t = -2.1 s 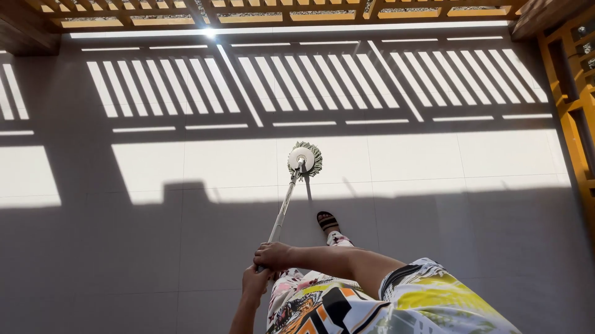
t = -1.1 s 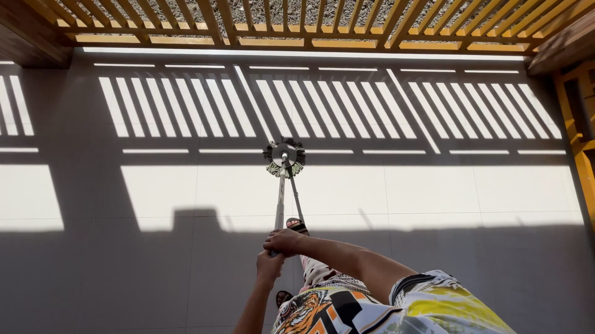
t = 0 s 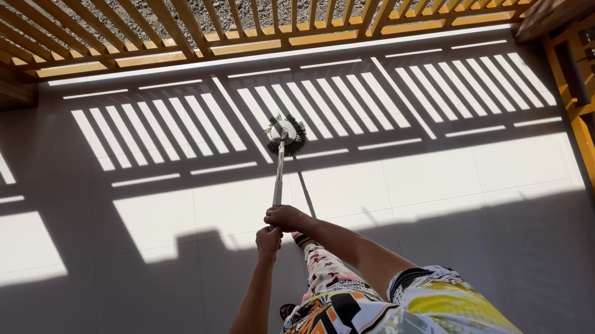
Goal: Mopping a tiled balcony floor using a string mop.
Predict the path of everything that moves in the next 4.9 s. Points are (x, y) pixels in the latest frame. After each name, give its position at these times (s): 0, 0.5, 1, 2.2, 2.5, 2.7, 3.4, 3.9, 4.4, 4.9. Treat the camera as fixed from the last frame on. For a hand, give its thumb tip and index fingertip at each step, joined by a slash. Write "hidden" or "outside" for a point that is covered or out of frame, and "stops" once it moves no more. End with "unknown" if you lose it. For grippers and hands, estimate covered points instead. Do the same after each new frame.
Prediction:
round string mop with metal handle: (281, 158) (253, 240) (230, 308) (227, 168) (221, 163) (214, 160) (154, 319) (131, 285) (128, 175) (107, 200)
left hand: (280, 231)/(280, 234) outside outside (230, 259)/(227, 262) (226, 241)/(226, 245) (213, 228)/(214, 232) outside outside (132, 242)/(133, 246) (109, 285)/(107, 290)
right hand: (275, 224)/(269, 223) (247, 330)/(240, 328) outside (229, 254)/(227, 254) (228, 235)/(226, 235) (218, 220)/(217, 220) outside outside (147, 235)/(142, 236) (125, 281)/(124, 282)

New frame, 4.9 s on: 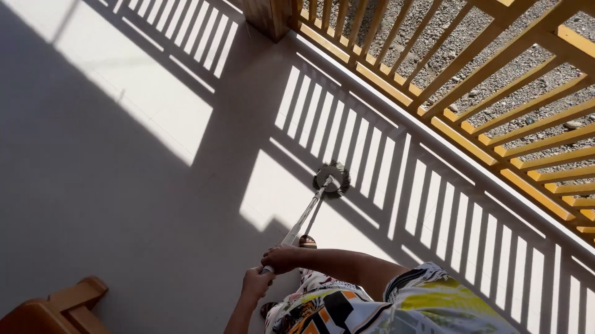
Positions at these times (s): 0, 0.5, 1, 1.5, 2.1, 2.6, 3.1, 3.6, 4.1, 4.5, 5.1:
round string mop with metal handle: (313, 202) (285, 203) (294, 178) (210, 222) (197, 189) (249, 114) (218, 123) (208, 117) (218, 101) (151, 134) (164, 115)
left hand: (273, 276)/(269, 279) (268, 290)/(264, 294) (269, 236)/(265, 239) (151, 310)/(149, 312) (162, 264)/(162, 267) (220, 160)/(219, 163) (179, 190)/(177, 194) (183, 178)/(172, 178) (180, 146)/(183, 149) (79, 198)/(87, 197) (108, 167)/(104, 168)
right hand: (270, 271)/(266, 267) (265, 284)/(262, 281) (274, 227)/(268, 224) (165, 302)/(159, 296) (171, 260)/(167, 258) (231, 165)/(227, 163) (188, 196)/(184, 196) (190, 180)/(182, 180) (197, 154)/(190, 151) (100, 207)/(97, 204) (123, 176)/(122, 172)

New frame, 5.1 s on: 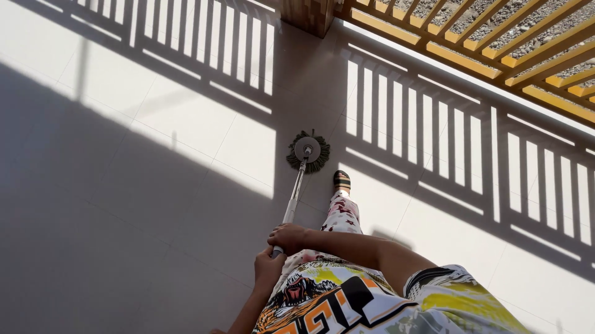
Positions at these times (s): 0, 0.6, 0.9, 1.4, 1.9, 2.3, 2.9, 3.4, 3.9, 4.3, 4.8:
round string mop with metal handle: (300, 177) (345, 85) (332, 89) (317, 87) (317, 114) (318, 225) (297, 206) (279, 173) (289, 185) (290, 194) (379, 267)
left hand: (283, 258)/(281, 261) (330, 137)/(331, 140) (310, 163)/(305, 163) (319, 154)/(319, 156) (325, 181)/(323, 184) (359, 330)/outside (346, 265)/(345, 264) (339, 225)/(339, 228) (356, 231)/(360, 235) (345, 235)/(349, 236) (490, 316)/(494, 320)
right hand: (279, 253)/(274, 248) (329, 139)/(321, 133) (308, 167)/(300, 162) (312, 159)/(307, 158) (316, 182)/(308, 180) (353, 319)/(344, 319) (340, 258)/(334, 261) (328, 221)/(322, 227) (349, 227)/(344, 230) (336, 230)/(334, 231) (472, 306)/(469, 307)

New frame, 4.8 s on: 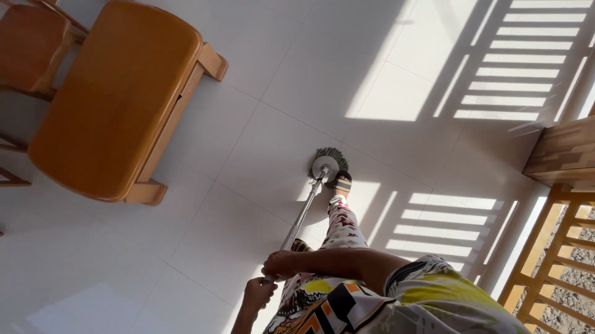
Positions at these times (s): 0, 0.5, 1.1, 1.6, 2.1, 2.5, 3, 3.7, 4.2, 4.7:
round string mop with metal handle: (312, 194) (305, 187) (359, 98) (319, 158) (288, 194) (326, 113) (377, 49) (318, 209) (355, 207) (441, 147)
left hand: (274, 288)/(271, 291) (287, 273)/(289, 285) (340, 151)/(338, 154) (286, 233)/(284, 237) (278, 284)/(273, 285) (306, 189)/(303, 194) (362, 101)/(359, 104) (272, 307)/(269, 309) (322, 290)/(318, 290) (418, 201)/(412, 204)
right hand: (276, 278)/(274, 276) (287, 276)/(283, 272) (333, 150)/(334, 149) (287, 230)/(283, 229) (272, 283)/(271, 278) (300, 185)/(298, 183) (354, 109)/(352, 102) (277, 291)/(270, 288) (319, 276)/(313, 268) (409, 196)/(406, 189)

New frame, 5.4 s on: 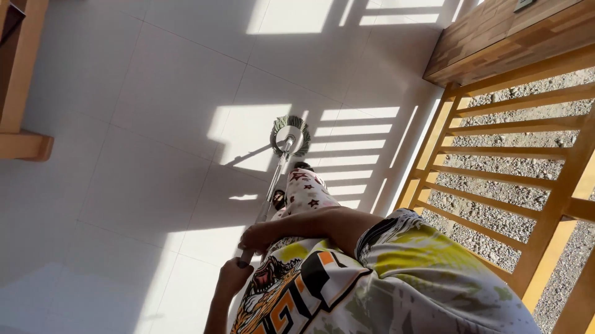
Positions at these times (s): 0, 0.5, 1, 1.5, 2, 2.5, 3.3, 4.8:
round string mop with metal handle: (280, 166) (345, 125) (440, 49) (384, 135) (307, 228) (339, 135) (272, 200) (175, 172)
left hand: (250, 269)/(247, 270) (323, 204)/(320, 205) (423, 104)/(416, 108) (364, 212)/(359, 216) (333, 318)/(332, 327) (343, 201)/(340, 205) (272, 291)/(269, 289) (179, 257)/(182, 260)
right hand: (258, 251)/(248, 247) (322, 194)/(315, 189) (409, 105)/(409, 101) (353, 205)/(347, 202) (326, 303)/(318, 302) (335, 189)/(336, 188) (275, 272)/(267, 272) (196, 250)/(187, 252)

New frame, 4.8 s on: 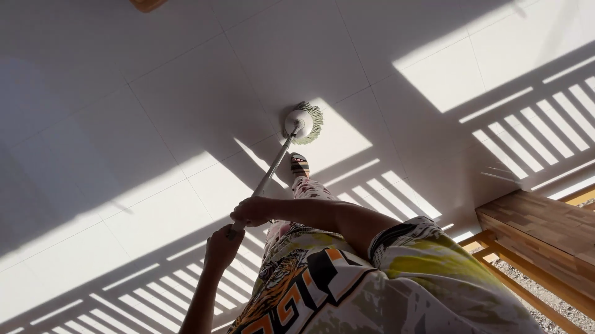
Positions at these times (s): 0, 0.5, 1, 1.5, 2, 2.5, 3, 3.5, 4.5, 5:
round string mop with metal handle: (283, 151) (286, 121) (297, 109) (149, 132) (208, 85) (288, 35) (206, 18) outside outside outside
left hand: (247, 232)/(238, 229) (248, 191)/(243, 190) (245, 158)/(241, 157) (85, 211)/(78, 219) (150, 139)/(150, 144) (232, 70)/(228, 75) (134, 90)/(130, 99) (193, 35)/(192, 38) outside outside
right hand: (247, 223)/(239, 219) (251, 182)/(245, 176) (255, 152)/(251, 146) (110, 205)/(106, 200) (168, 137)/(164, 132) (242, 81)/(238, 70) (148, 98)/(150, 97) (206, 48)/(200, 36) (23, 49)/(23, 47) outside

